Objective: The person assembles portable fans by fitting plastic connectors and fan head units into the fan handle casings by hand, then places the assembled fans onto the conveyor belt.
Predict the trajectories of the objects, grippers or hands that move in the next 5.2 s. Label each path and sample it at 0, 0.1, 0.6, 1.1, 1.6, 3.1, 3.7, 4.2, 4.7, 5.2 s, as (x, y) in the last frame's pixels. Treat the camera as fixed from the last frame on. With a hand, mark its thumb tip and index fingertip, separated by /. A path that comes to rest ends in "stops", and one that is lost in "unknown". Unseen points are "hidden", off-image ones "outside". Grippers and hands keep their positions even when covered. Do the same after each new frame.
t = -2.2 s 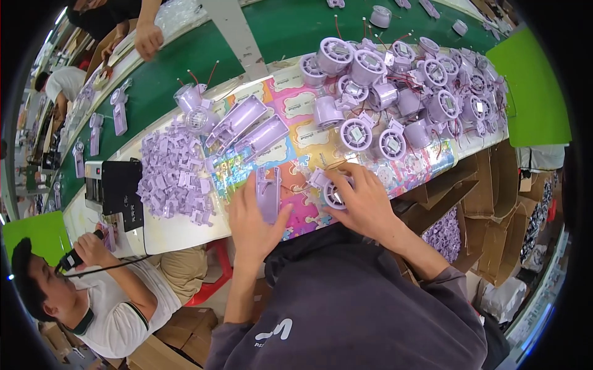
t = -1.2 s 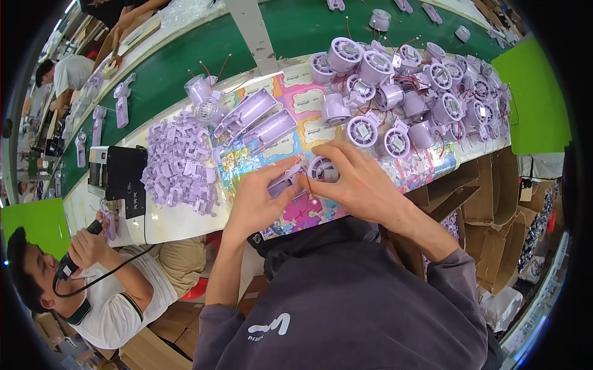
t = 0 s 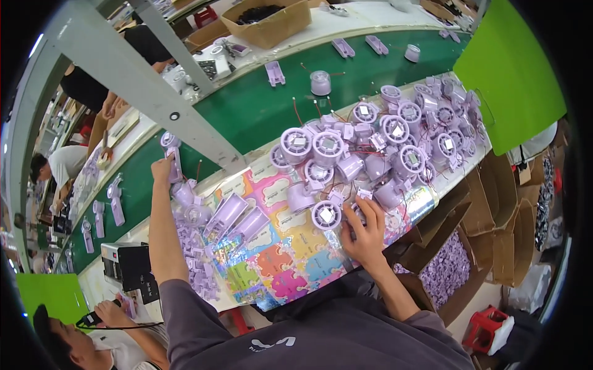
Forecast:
purple round fan head: (170, 141) (161, 144) (145, 175) stops
purple fan handle casing: (174, 166) (166, 169) (139, 190) stops
purple round fan head: (357, 215) (355, 214) (362, 214) (368, 229) (372, 232) (310, 248) (305, 254) (306, 255) (148, 153) (162, 141)
purple fan handle casing: (249, 226) (249, 226) (247, 216) (248, 240) (252, 261) (283, 269) (284, 276) (282, 275) (163, 201) (175, 159)
left hand: (172, 155)/(171, 162) (167, 163)/(166, 167) (264, 236)/(261, 221) (283, 259)/(284, 249) (268, 260)/(235, 246) (297, 267)/(290, 249) (287, 268)/(284, 252) (298, 275)/(285, 255) (154, 185)/(152, 182) (171, 141)/(169, 143)
right hand: (349, 222)/(347, 207) (346, 222)/(347, 209) (345, 220)/(362, 198) (354, 234)/(371, 210) (361, 244)/(374, 215) (315, 261)/(282, 253) (315, 266)/(279, 260) (311, 267)/(280, 258) (321, 228)/(327, 203) (323, 234)/(328, 209)

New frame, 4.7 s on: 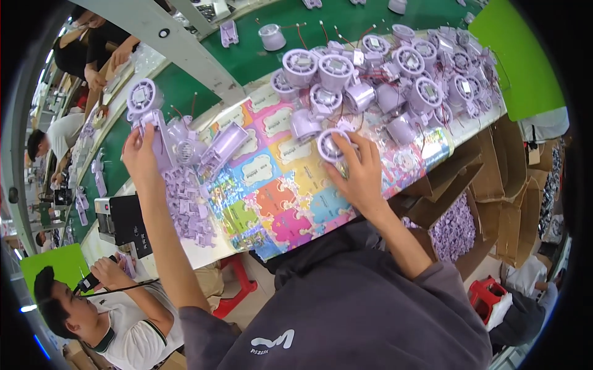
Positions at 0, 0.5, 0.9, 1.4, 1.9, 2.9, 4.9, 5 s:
purple round fan head: (143, 96) (135, 108) (131, 115) stops
purple fan handle casing: (156, 139) (173, 107) (163, 113) (149, 123) (132, 137) stops
purple round fan head: (334, 145) (337, 154) (341, 163) (341, 172) (355, 182) (325, 193) (178, 105) (169, 86)
purple fan handle casing: (229, 33) (229, 33) (229, 33) (206, 48) (161, 115) (261, 193) (178, 148) (169, 121)
left hand: (147, 125)/(145, 124) (169, 87)/(167, 89) (174, 68)/(170, 48) (201, 63)/(203, 45) (182, 126)/(161, 110) (281, 207)/(262, 183) (181, 136)/(180, 136) (168, 105)/(168, 112)
right hand: (329, 166)/(336, 136) (330, 173)/(337, 143) (335, 184)/(339, 154) (331, 192)/(342, 157) (358, 195)/(344, 179) (320, 203)/(297, 196) (328, 181)/(320, 170) (323, 183)/(317, 172)

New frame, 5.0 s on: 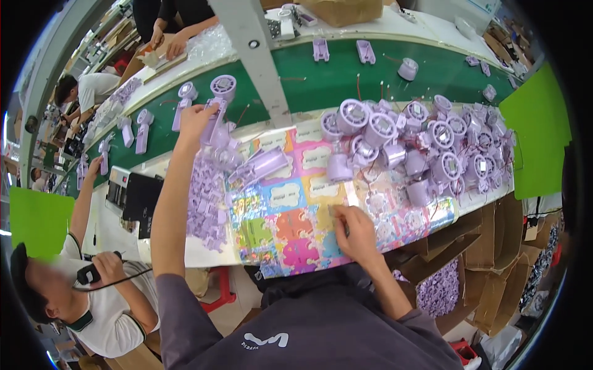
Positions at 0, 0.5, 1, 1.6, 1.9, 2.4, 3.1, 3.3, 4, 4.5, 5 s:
purple round fan head: (222, 88) (209, 81) stops
purple fan handle casing: (212, 120) (180, 132) stops
purple round fan head: hidden hidden hidden (198, 248) (206, 267) (238, 256) (268, 259) (273, 261) (324, 233) (353, 220) (351, 229)
purple fan handle casing: (261, 166) (261, 166) (261, 166) (261, 166) (261, 166) (261, 166) (261, 166) (261, 166) (261, 166) (309, 185) (310, 224)
small purple plastic connector: hidden hidden hidden hidden (243, 205) (279, 209) (285, 238) (291, 237) (337, 213) (333, 217) (328, 221)
left hand: (216, 105)/(212, 111) (209, 88)/(200, 87) (265, 95)/(261, 81) (187, 225)/(202, 215) (202, 246)/(222, 241) (227, 234)/(248, 229) (281, 244)/(279, 237) (284, 241)/(283, 237) (280, 208)/(262, 186) (303, 193)/(308, 162) (303, 236)/(312, 204)
right hand: (339, 221)/(336, 210) (335, 228)/(332, 219) (336, 225)/(333, 218) (249, 211)/(235, 201) (254, 216)/(245, 207) (283, 217)/(278, 199) (286, 246)/(281, 228) (291, 245)/(288, 229) (309, 245)/(327, 213) (344, 234)/(360, 196) (347, 238)/(344, 210)

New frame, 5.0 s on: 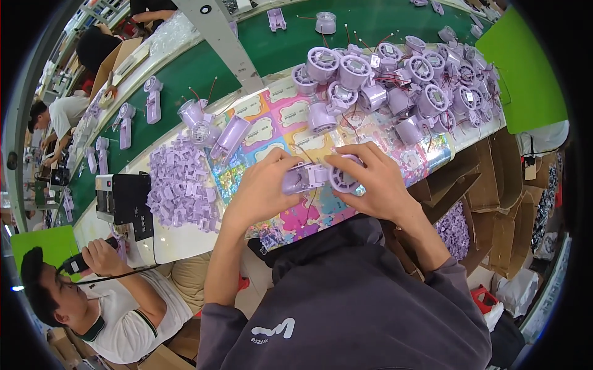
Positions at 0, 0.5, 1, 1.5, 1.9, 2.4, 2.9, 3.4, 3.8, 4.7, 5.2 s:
purple round fan head: (346, 175) (330, 173) (277, 143) (159, 92) (111, 125) stops
purple fan handle casing: (301, 179) (290, 180) (237, 163) (161, 117) (112, 145) stops
small purple plastic connector: (320, 174) (309, 176) (256, 154) hidden hidden hidden hidden hidden hidden hidden hidden
purple round fan head: (322, 117) (322, 117) (322, 117) (322, 117) (322, 117) (322, 117) (322, 117) (319, 119) (330, 138) (331, 191) (315, 191)
purple fan handle casing: (237, 24) (237, 24) (237, 24) (237, 24) (238, 19) (238, 14) (180, 61) (248, 179) (262, 179) (264, 199) (286, 207)
purple fan handle casing: (276, 19) (276, 19) (276, 19) (276, 19) (276, 19) (254, 29) (193, 74) (270, 182) (280, 162) stops
left hand: (298, 195)/(300, 161) (299, 186)/(297, 162) (247, 165)/(239, 148) (161, 103)/(161, 111) (172, 67)/(160, 61) (247, 35)/(237, 41) (185, 86)/(179, 85) (261, 181)/(252, 175) (260, 189)/(257, 190) (270, 214)/(267, 182) (289, 218)/(282, 185)
right hand: (344, 189)/(334, 158) (336, 188)/(306, 161) (289, 166)/(274, 121) (282, 171)/(276, 160) (285, 180)/(282, 165) (279, 187)/(277, 168) (283, 169)/(280, 156) (308, 136)/(335, 117) (325, 152)/(343, 127) (342, 202)/(327, 178) (329, 203)/(298, 182)

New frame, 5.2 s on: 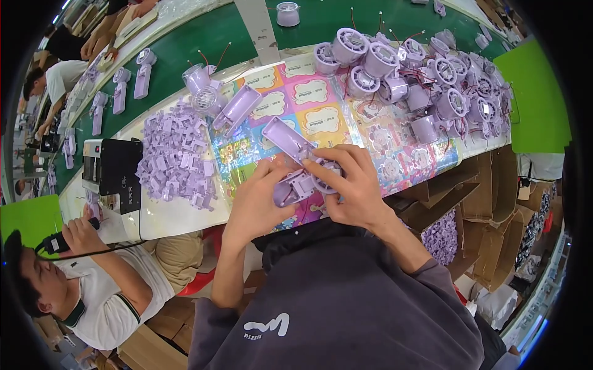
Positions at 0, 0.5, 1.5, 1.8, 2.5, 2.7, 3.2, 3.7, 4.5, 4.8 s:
purple round fan head: (327, 176) (329, 178) (318, 165) (171, 36) (165, 37) (163, 38) stops
purple fan handle casing: (293, 189) (287, 184) (279, 183) (167, 76) (175, 62) (171, 66) (155, 61) stops
purple fan handle casing: (288, 141) (288, 141) (288, 141) (287, 143) (303, 131) (302, 130) (302, 126) (307, 118) stops
purple round fan head: (287, 14) (287, 14) (287, 14) (287, 14) (287, 14) (287, 14) (216, 80) (166, 152) (210, 214) (220, 197)
small purple plastic connector: hidden hidden hidden hidden hidden hidden hidden hidden (242, 135) (296, 148)
left hand: (291, 201)/(288, 165) (304, 197)/(299, 169) (293, 188)/(286, 159) (168, 64)/(171, 65) (169, 46)/(171, 49) (168, 45)/(165, 47) (252, 39)/(257, 27) (206, 155)/(172, 131) (211, 200)/(219, 185) (214, 186)/(232, 168)
right hand: (337, 189)/(310, 164) (338, 188)/(305, 162) (335, 174)/(319, 136) (309, 173)/(310, 140) (319, 163)/(318, 137) (319, 162)/(318, 137) (320, 157)/(318, 133) (327, 144)/(330, 126) (240, 150)/(238, 131) (293, 160)/(290, 137)

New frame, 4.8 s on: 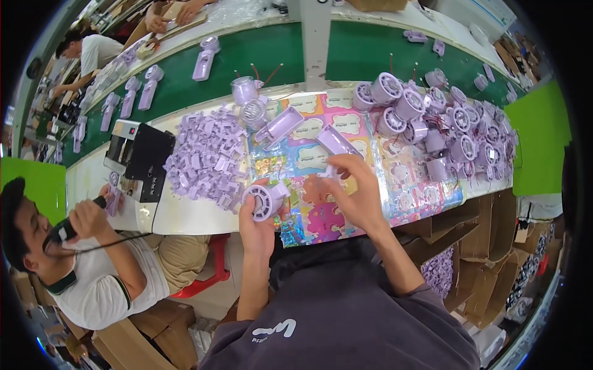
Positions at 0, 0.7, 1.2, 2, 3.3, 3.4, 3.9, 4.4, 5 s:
purple fan handle casing: (337, 144) (337, 144) (337, 144) (337, 144) (346, 176) (346, 176) (348, 178) (290, 154) (232, 71)
purple round fan head: (260, 203) (303, 222) (302, 224) (380, 192) (400, 179) (399, 179) (403, 182) (347, 128) hidden
small purple plastic connector: (332, 172) (314, 203) (312, 206) (380, 173) (362, 177) (362, 176) (367, 180) (305, 143) hidden
left hand: (247, 194)/(265, 180) (297, 219)/(296, 197) (302, 213)/(300, 206) (355, 178)/(361, 164) (346, 193)/(346, 162) (345, 195)/(344, 165) (358, 188)/(361, 171) (306, 149)/(304, 136) (235, 54)/(232, 60)
right hand: (327, 182)/(329, 161) (317, 207)/(315, 186) (314, 214)/(311, 198) (353, 212)/(376, 174) (380, 192)/(383, 158) (379, 193)/(383, 159) (383, 195)/(384, 162) (368, 180)/(380, 149) (351, 186)/(356, 181)

